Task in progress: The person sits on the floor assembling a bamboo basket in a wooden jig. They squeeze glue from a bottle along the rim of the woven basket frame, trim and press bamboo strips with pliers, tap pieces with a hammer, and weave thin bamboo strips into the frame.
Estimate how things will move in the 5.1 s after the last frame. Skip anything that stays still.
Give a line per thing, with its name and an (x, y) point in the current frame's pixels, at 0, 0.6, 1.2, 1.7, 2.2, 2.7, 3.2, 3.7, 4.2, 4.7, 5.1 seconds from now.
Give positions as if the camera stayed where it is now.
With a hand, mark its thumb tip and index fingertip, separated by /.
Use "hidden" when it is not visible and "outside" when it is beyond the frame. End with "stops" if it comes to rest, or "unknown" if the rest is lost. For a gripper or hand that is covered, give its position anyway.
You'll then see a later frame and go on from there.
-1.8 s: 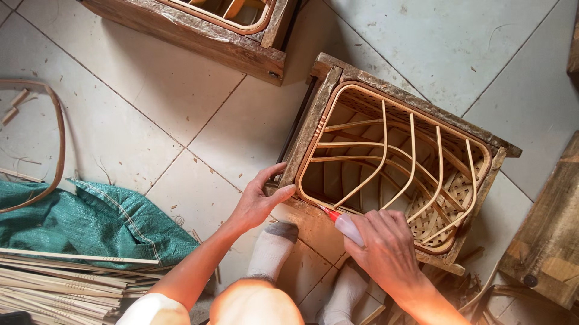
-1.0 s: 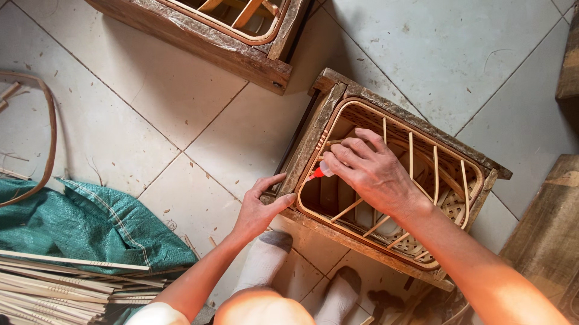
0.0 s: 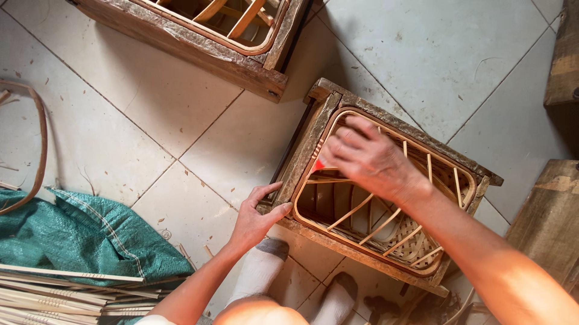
glue bottle with red cap: (323, 162) (307, 158) (309, 138) (304, 142) (375, 187) (444, 319) (505, 314) (519, 319) (554, 290) (522, 269) (565, 289)
left hand: (288, 208)/(281, 185) (268, 214)/(264, 191) (257, 215)/(255, 193) (253, 222)/(251, 199) (227, 241)/(227, 217) (251, 257)/(249, 238) (311, 262)/(305, 245) (306, 283)/(300, 264) (332, 291)/(328, 272) (327, 292)/(326, 272) (327, 288)/(325, 268)
right hand: (338, 155)/(324, 147) (321, 154)/(309, 146) (322, 133)/(312, 128) (315, 137)/(307, 132) (370, 198)/(385, 177) (450, 324)/(435, 314) (517, 320)/(496, 318) (529, 324)/(507, 322) (548, 302)/(571, 287) (519, 280)/(535, 264) (558, 299)/outside

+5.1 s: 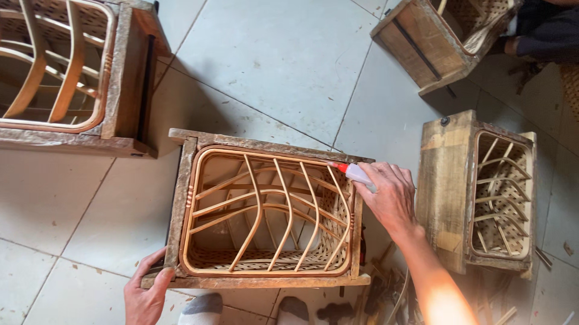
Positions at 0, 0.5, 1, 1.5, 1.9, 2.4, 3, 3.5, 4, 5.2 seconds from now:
glue bottle with red cap: (356, 173) (350, 157) (271, 149) (267, 150) (419, 214) (422, 241) (416, 318) (420, 319) (377, 318) (303, 288)
left hand: (170, 269)/(166, 250) (193, 250)/(190, 233) (182, 257)/(178, 238) (192, 258)/(188, 241) (178, 276)/(176, 258) (203, 308)/(195, 298) (209, 310)/(204, 296) (240, 316)/(225, 297) (227, 313)/(213, 294) (216, 281)/(204, 263)
right hand: (357, 184)/(362, 164) (351, 168)/(356, 147) (276, 161)/(274, 139) (273, 162)/(272, 144) (411, 215)/(414, 212) (415, 243)/(419, 241) outside/(427, 313) outside/(428, 313) outside/(385, 311) (310, 301)/(306, 278)

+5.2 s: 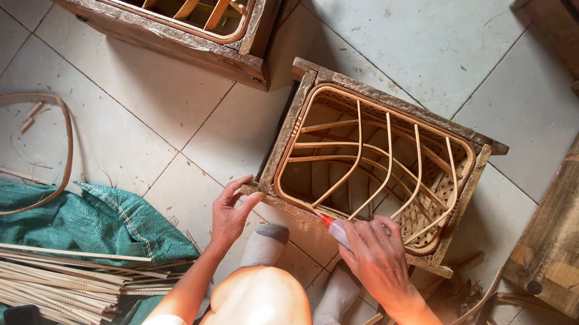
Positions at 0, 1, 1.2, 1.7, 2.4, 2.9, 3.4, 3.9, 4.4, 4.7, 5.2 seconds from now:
glue bottle with red cap: (338, 231) (545, 265) (536, 243) (489, 275) stops
bamboo basket in wooden jig: (373, 168) (373, 168) (373, 168) (373, 168) (359, 166) (258, 105) (220, 58) stops
large bamboo basket in dark wooden jig: (181, 23) (181, 23) (181, 23) outside outside stops
bamboo basket in pale wooden jig: (554, 230) (554, 230) (554, 230) (554, 230) (554, 230) (554, 230) (554, 230) outside outside outside (535, 211)
left hand: (258, 196)/(252, 177) (216, 168)/(219, 161) (195, 115)/(191, 107) outside/(128, 16) outside (185, 78)/(192, 100) unknown
right hand: (342, 246)/(345, 220) (503, 252)/(510, 251) (500, 225)/(511, 222) (458, 200)/(459, 209) (450, 214)/(436, 230) (348, 174)/(342, 171) (439, 126)/(474, 108) outside (520, 152)/(535, 163) (466, 181)/(480, 185) (441, 231)/(446, 231)

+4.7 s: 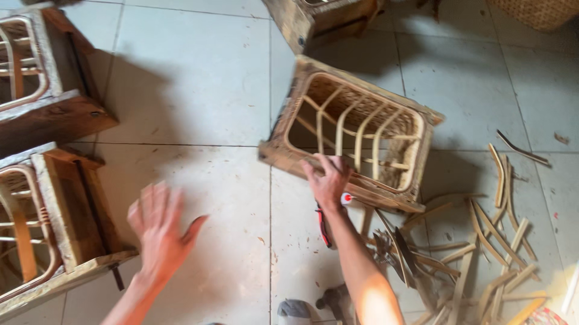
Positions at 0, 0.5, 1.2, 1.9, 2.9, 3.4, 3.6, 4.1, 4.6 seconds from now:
bamboo basket in pale wooden jig: (355, 135) (320, 158) (259, 209) (267, 198) stops
dark metal hammer: (333, 301) (333, 301) (333, 301) (333, 301) (366, 310) (343, 289) (346, 275) (342, 220) (324, 176)
left hand: (200, 222)/(171, 192) (285, 228)/(271, 216) (181, 231)/(160, 210) (217, 309)/(200, 282) (231, 319)/(256, 290) (237, 315)/(265, 288) (237, 315)/(266, 287) (239, 309)/(263, 283) (256, 304)/(256, 276)
right hand: (302, 164)/(315, 159) (300, 212)/(305, 209) (309, 249)/(328, 225) (347, 287)/(355, 274) (365, 320)/(374, 310) (361, 310)/(360, 294) (360, 294)/(361, 280) (352, 234)/(352, 225) (338, 186)/(339, 184)

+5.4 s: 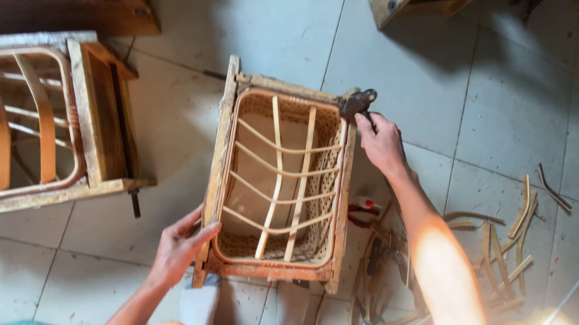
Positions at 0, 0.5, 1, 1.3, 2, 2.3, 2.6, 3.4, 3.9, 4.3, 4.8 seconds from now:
dark metal hammer: (358, 105) (311, 76) (234, 86) (224, 164) (214, 250) (224, 177) (224, 151) (208, 248) (209, 256) (302, 280) (322, 273)
left hand: (215, 226)/(208, 202) (217, 224)/(210, 199) (212, 224)/(206, 200) (211, 232)/(208, 207) (207, 278)/(190, 232) (205, 274)/(188, 227) (202, 274)/(185, 227) (201, 271)/(186, 227) (196, 270)/(181, 227) (213, 276)/(212, 243) (217, 276)/(217, 253)
right hand: (363, 114)/(362, 125) (309, 89)/(315, 101) (239, 99)/(246, 104) (224, 182)/(225, 169) (216, 271)/(213, 243) (220, 203)/(221, 187) (221, 176)/(225, 168) (217, 263)/(211, 235) (211, 273)/(207, 245) (297, 299)/(297, 278) (317, 294)/(319, 279)

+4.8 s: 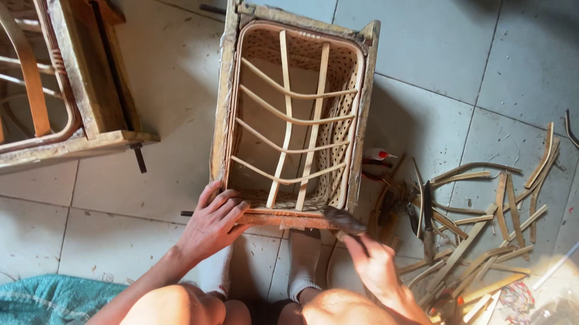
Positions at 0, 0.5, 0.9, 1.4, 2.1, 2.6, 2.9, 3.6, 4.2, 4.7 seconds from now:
dark metal hammer: (346, 223) (378, 226) (352, 227) (344, 242) (344, 242) (344, 242) (344, 242) hidden hidden hidden
red and black pliers: (375, 169) (375, 169) (375, 169) (375, 169) (378, 184) (204, 190) (182, 171) (197, 184) (218, 165) (220, 156)
left hand: (246, 225)/(245, 203) (237, 203)/(230, 181) (214, 164)/(217, 154) (218, 191)/(217, 164) (214, 190)/(208, 157) (209, 183)/(201, 152) (210, 177)/(201, 147) (191, 173)/(202, 156) (214, 177)/(199, 145) (215, 178)/(198, 145)
right hand: (346, 240)/(348, 226) (369, 241)/(380, 233) (350, 244)/(357, 235) (381, 202)/(381, 182) (382, 206)/(384, 209) (273, 212)/(279, 207) (261, 195)/(268, 188) (272, 205)/(267, 183) (295, 182)/(278, 170) (294, 177)/(284, 168)

